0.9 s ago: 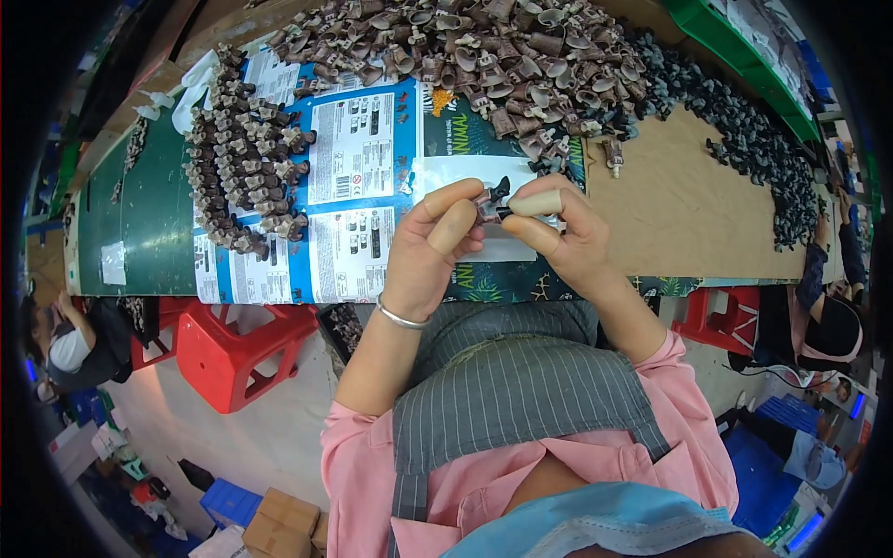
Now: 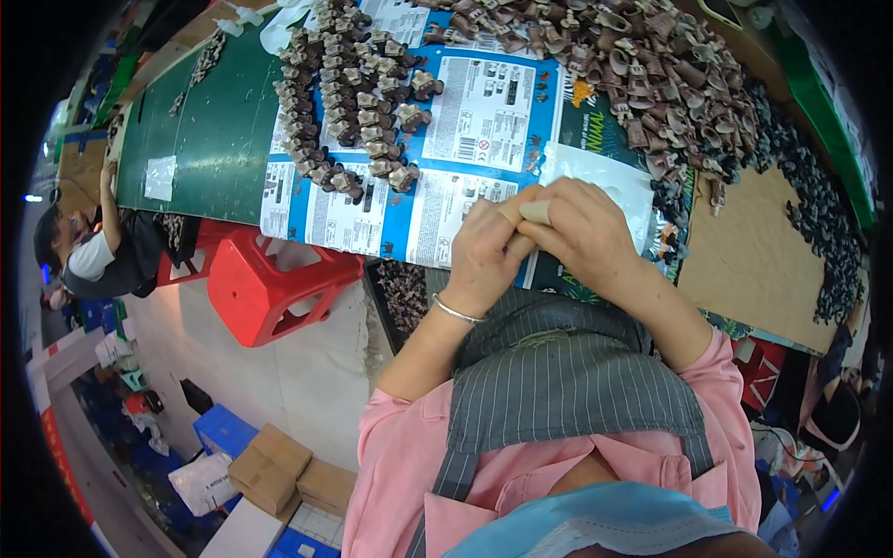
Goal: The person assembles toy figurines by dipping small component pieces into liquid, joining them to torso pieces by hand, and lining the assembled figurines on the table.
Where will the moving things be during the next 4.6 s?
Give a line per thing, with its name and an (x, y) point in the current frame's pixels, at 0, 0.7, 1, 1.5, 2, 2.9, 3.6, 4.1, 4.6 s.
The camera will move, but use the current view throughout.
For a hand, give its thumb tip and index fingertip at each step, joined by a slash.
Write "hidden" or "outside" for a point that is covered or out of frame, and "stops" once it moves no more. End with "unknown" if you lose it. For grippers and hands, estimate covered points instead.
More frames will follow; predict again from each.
brown figurine torso: hidden (504, 213) (443, 152) hidden hidden hidden hidden hidden hidden
handful of brown torso pieces: hidden hidden hidden hidden hidden outside (532, 105) stops
left hand: (539, 233)/(540, 194) (514, 227)/(481, 173) (496, 239)/(458, 194) (489, 236)/(465, 192) (481, 208)/(468, 166) (475, 0)/(460, 4) (530, 107)/(547, 79) (554, 167)/(592, 146) (551, 181)/(570, 150)
right hand: (533, 232)/(533, 217) (510, 206)/(516, 193) (430, 142)/(440, 130) (388, 100)/(396, 89) (438, 145)/(427, 116) (701, 235)/(702, 221) (679, 258)/(681, 240) (650, 258)/(648, 242) (686, 258)/(696, 247)

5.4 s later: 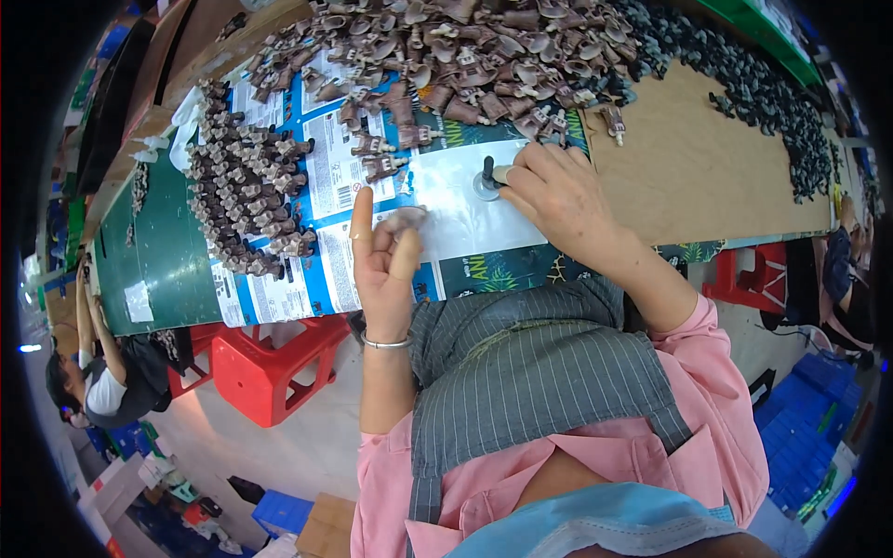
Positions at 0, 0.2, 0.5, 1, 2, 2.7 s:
brown figurine torso: (405, 219) (427, 219) (448, 217) (482, 192) (403, 219) hidden
left hand: (408, 234)/(372, 192) (426, 241)/(398, 199) (441, 227)/(435, 198) (457, 200)/(459, 172) (416, 225)/(403, 205) (431, 237)/(414, 208)
right hand: (511, 197)/(512, 183) (511, 197)/(511, 184) (516, 197)/(516, 183) (506, 204)/(503, 181) (429, 225)/(423, 209) (413, 236)/(406, 228)

